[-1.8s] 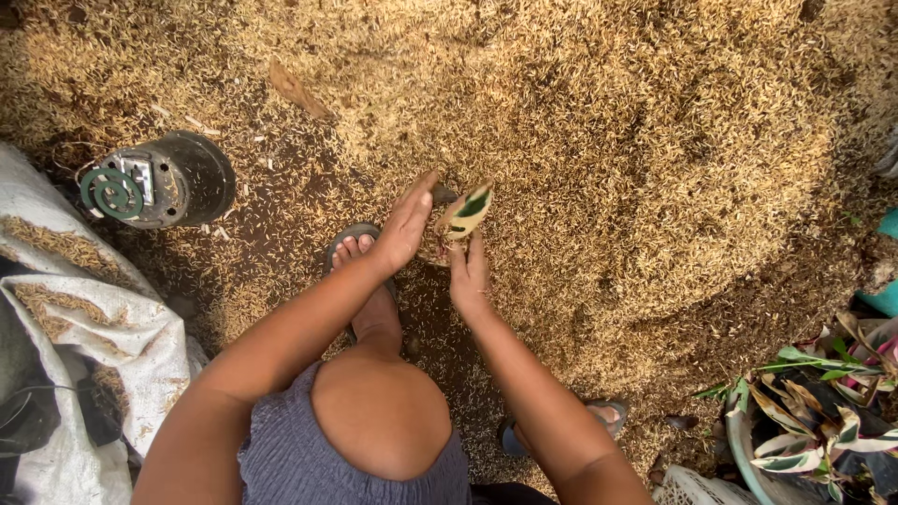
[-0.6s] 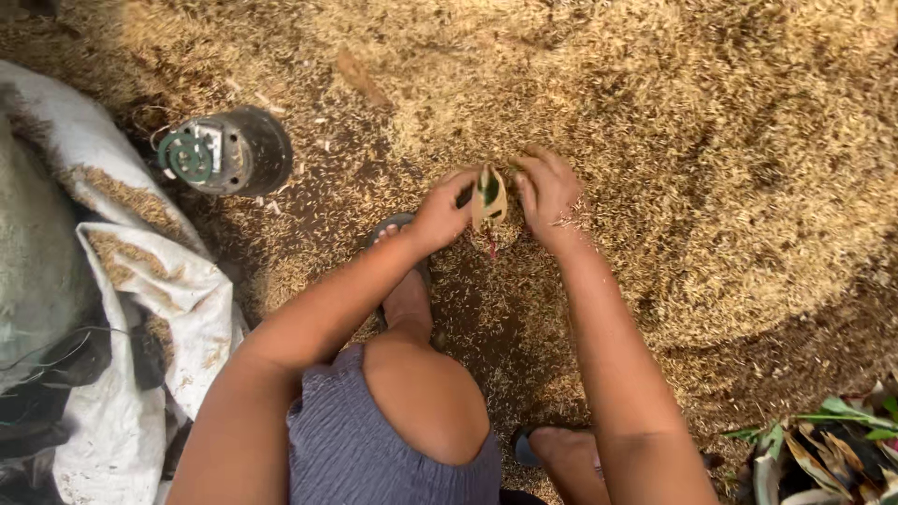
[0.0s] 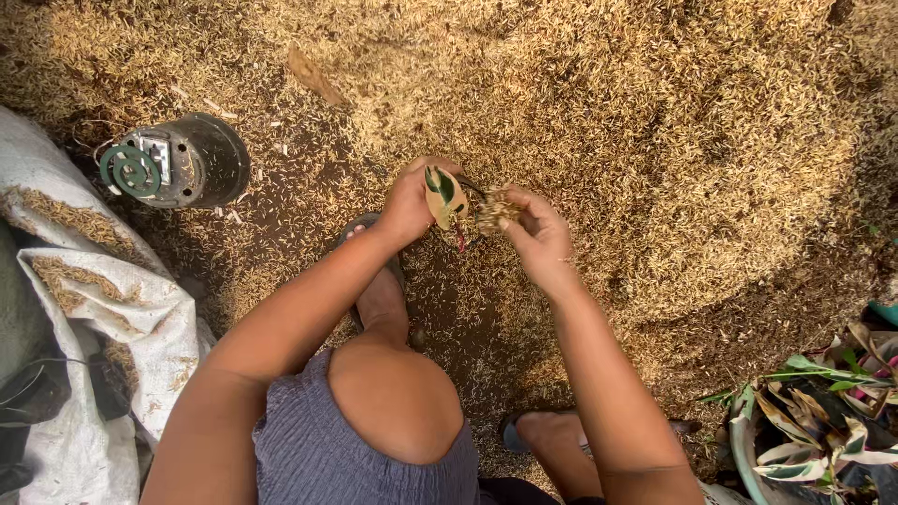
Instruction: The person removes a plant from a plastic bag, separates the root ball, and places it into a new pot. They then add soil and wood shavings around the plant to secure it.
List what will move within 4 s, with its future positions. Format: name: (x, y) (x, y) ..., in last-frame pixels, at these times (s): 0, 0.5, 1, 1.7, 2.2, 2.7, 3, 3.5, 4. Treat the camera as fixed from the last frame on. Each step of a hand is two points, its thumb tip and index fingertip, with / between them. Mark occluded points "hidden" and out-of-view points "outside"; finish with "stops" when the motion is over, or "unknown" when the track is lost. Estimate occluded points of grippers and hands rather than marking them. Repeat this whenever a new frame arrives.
small black bag with one-leaf seedling: (457, 210) (452, 210) (464, 218) (467, 226) (466, 220) (469, 225) (458, 223) (460, 214) (456, 214)
left hand: (450, 192)/(457, 173) (446, 187)/(452, 170) (452, 203)/(455, 183) (448, 193)/(447, 172) (468, 187)/(469, 182) (447, 260)/(444, 241) (449, 245)/(457, 239) (466, 222)/(463, 211) (451, 213)/(449, 203)
right hand: (507, 221)/(507, 202) (460, 218)/(463, 197) (495, 215)/(499, 191) (487, 228)/(498, 208) (485, 224)/(480, 201) (484, 242)/(513, 198) (464, 236)/(480, 176) (509, 252)/(496, 231) (482, 225)/(481, 203)

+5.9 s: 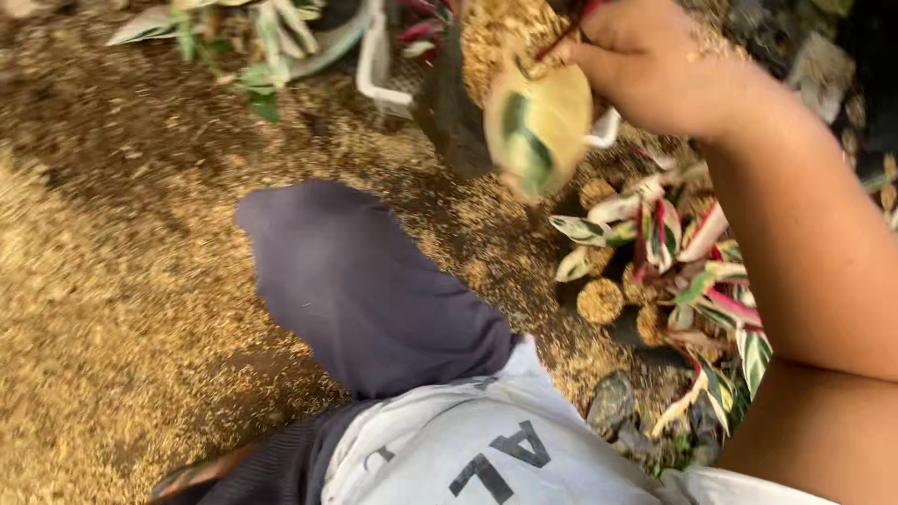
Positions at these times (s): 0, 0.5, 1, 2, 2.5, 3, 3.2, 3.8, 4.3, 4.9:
small black bag with one-leaf seedling: (505, 84) (561, 356) (608, 352) hidden hidden hidden hidden hidden hidden hidden
large variegated plant in black plastic bag: (428, 28) (428, 28) (428, 28) (474, 34) (503, 29) (349, 9) outside outside outside outside
pile of rice husks: (98, 351) (98, 351) (98, 351) (98, 351) (98, 351) (98, 351) (98, 351) (98, 351) outside outside
right hand: (558, 65)/(564, 82) (584, 367)/(572, 367) (614, 365)/(596, 365) (477, 88)/(481, 62) (521, 58)/(533, 54) unknown

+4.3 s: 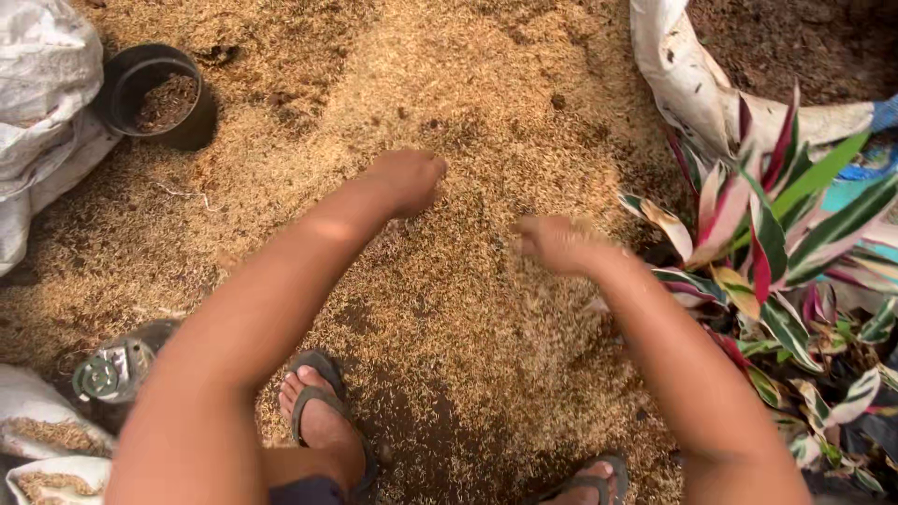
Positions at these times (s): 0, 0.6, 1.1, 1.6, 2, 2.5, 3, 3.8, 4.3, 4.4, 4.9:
large variegated plant in black plastic bag: (744, 274) (744, 274) (744, 274) (744, 274) (744, 274) (744, 274) (744, 274) (744, 274) (693, 266) (696, 267) (686, 266)
long green grass weed: (800, 189) (800, 189) (800, 189) (800, 189) (800, 189) (800, 189) (800, 189) (800, 189) (790, 198) (788, 196) (714, 188)
pile of rice husks: (463, 168) (480, 145) (451, 201) (464, 172) (453, 182) (434, 151) (434, 137) (452, 206) (505, 207) stops
left hand: (438, 194)/(438, 174) (492, 161)/(481, 136) (423, 245)/(413, 221) (477, 208)/(471, 174) (428, 259)/(419, 235) (367, 92)/(330, 65) (461, 188)/(454, 172) (422, 260)/(411, 210) (463, 244)/(457, 210) (471, 304)/(480, 256) (450, 338)/(454, 281)
right hand: (517, 246)/(514, 230) (506, 151)/(539, 123) (443, 238)/(469, 206) (512, 183)/(546, 148) (439, 236)/(452, 217) (479, 134)/(504, 106) unknown

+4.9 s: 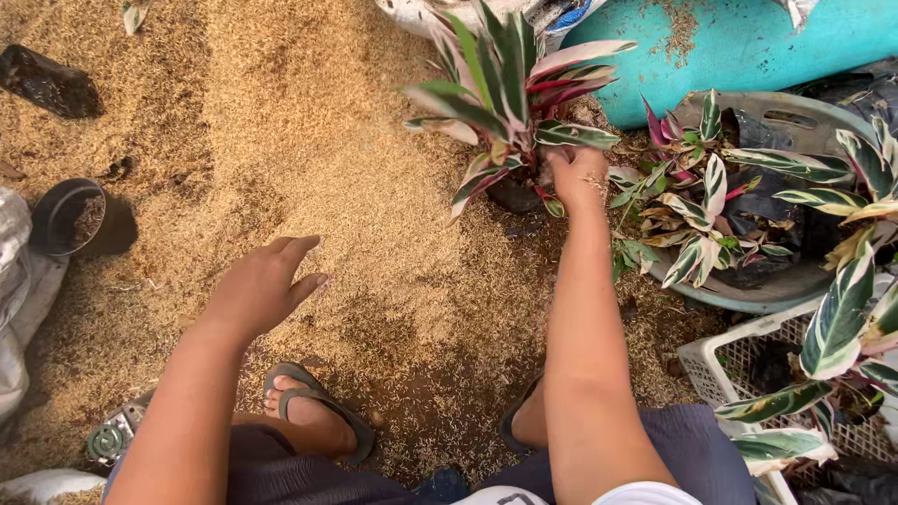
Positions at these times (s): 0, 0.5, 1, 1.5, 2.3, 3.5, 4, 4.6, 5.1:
large variegated plant in black plastic bag: (522, 147) (518, 124) (526, 140) (520, 137) (528, 133) (517, 129) stops
long green grass weed: (470, 73) (495, 33) (504, 52) (493, 32) stops
left hand: (326, 275)/(316, 235) (309, 288)/(299, 247) (313, 290)/(303, 249) (307, 293)/(298, 247) (322, 291)/(317, 243) (331, 302)/(329, 252) (348, 308)/(346, 257) (355, 308)/(354, 256) (360, 309)/(359, 256)
right hand: (551, 156)/(562, 143) (517, 157)/(517, 139) (529, 161)/(530, 159) outside (559, 142)/(562, 135) (679, 133)/(669, 130) (555, 141)/(556, 134) (526, 117)/(520, 106) (526, 136)/(525, 105)

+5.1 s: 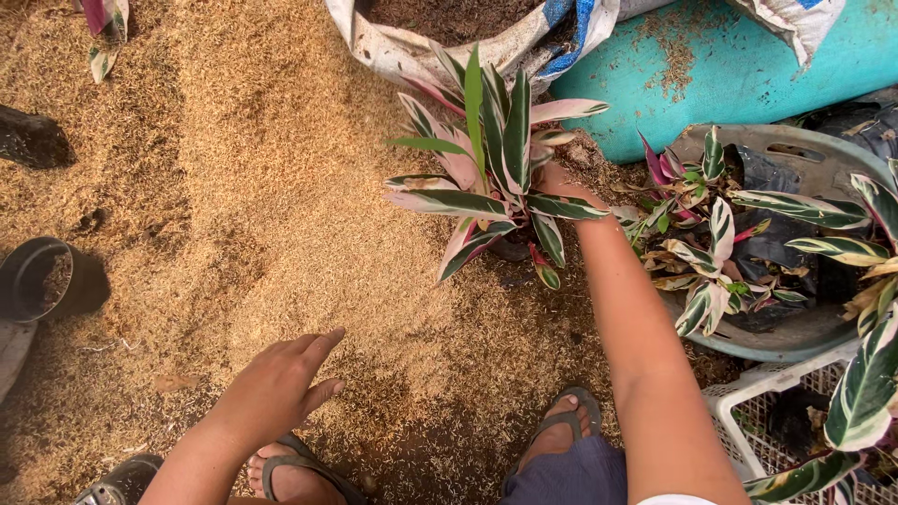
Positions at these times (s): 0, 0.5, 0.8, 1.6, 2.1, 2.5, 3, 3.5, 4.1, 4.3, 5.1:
large variegated plant in black plastic bag: (505, 196) (505, 196) (505, 196) (524, 180) (548, 176) (521, 199) (520, 203) (521, 200) (518, 182) (526, 184) (532, 189)
long green grass weed: (473, 119) (473, 119) (473, 119) (473, 119) (473, 119) (473, 119) (473, 119) (473, 119) (473, 119) (473, 119) (655, 141)
left hand: (345, 386)/(344, 324) (345, 381)/(344, 323) (343, 384)/(343, 324) (434, 240)/(436, 222) (514, 186)/(502, 174) (443, 251)/(437, 249) (521, 283)/(500, 248) (497, 196)/(492, 174) (482, 199)/(482, 169) (491, 207)/(490, 191) (483, 201)/(483, 188)
right hand: (519, 179)/(516, 146) (501, 166)/(501, 142) (520, 160)/(518, 145) (485, 233)/(468, 215) (549, 222)/(542, 201) (498, 265)/(501, 219) outside (470, 335)/(454, 319) (497, 210)/(502, 198) (509, 197)/(509, 186) (550, 200)/(557, 192)

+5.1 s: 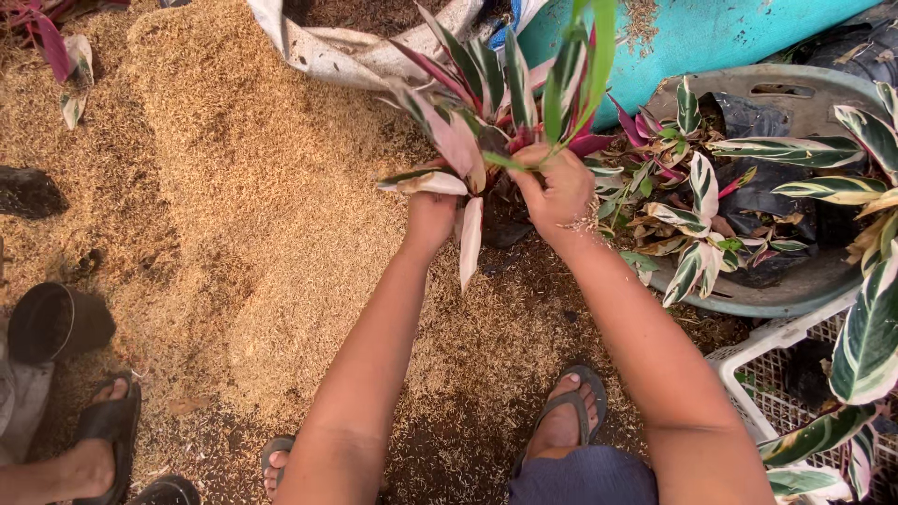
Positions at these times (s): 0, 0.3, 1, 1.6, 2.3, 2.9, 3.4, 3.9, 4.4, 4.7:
large variegated plant in black plastic bag: (494, 168) (502, 180) (516, 168) (395, 143) (246, 117) (267, 121) (279, 138) (281, 114) (265, 108) (312, 108)
long green grass weed: (578, 98) (690, 124) hidden hidden hidden hidden hidden hidden hidden hidden
left hand: (456, 187)/(455, 174) (400, 247)/(401, 228) (258, 379)/(255, 346) (325, 331)/(297, 273) (262, 236)/(212, 201) (233, 260)/(233, 198) (278, 256)/(210, 222) (211, 263)/(248, 190) (257, 240)/(197, 209) (320, 269)/(137, 204)
right hand: (517, 177)/(522, 167) (614, 201)/(614, 191) (517, 246)/(532, 210) (457, 188)/(477, 155) (301, 244)/(328, 115) (336, 199)/(356, 144) (314, 237)/(335, 148) (336, 214)/(330, 150) (280, 207)/(324, 121) (328, 158)/(326, 144)

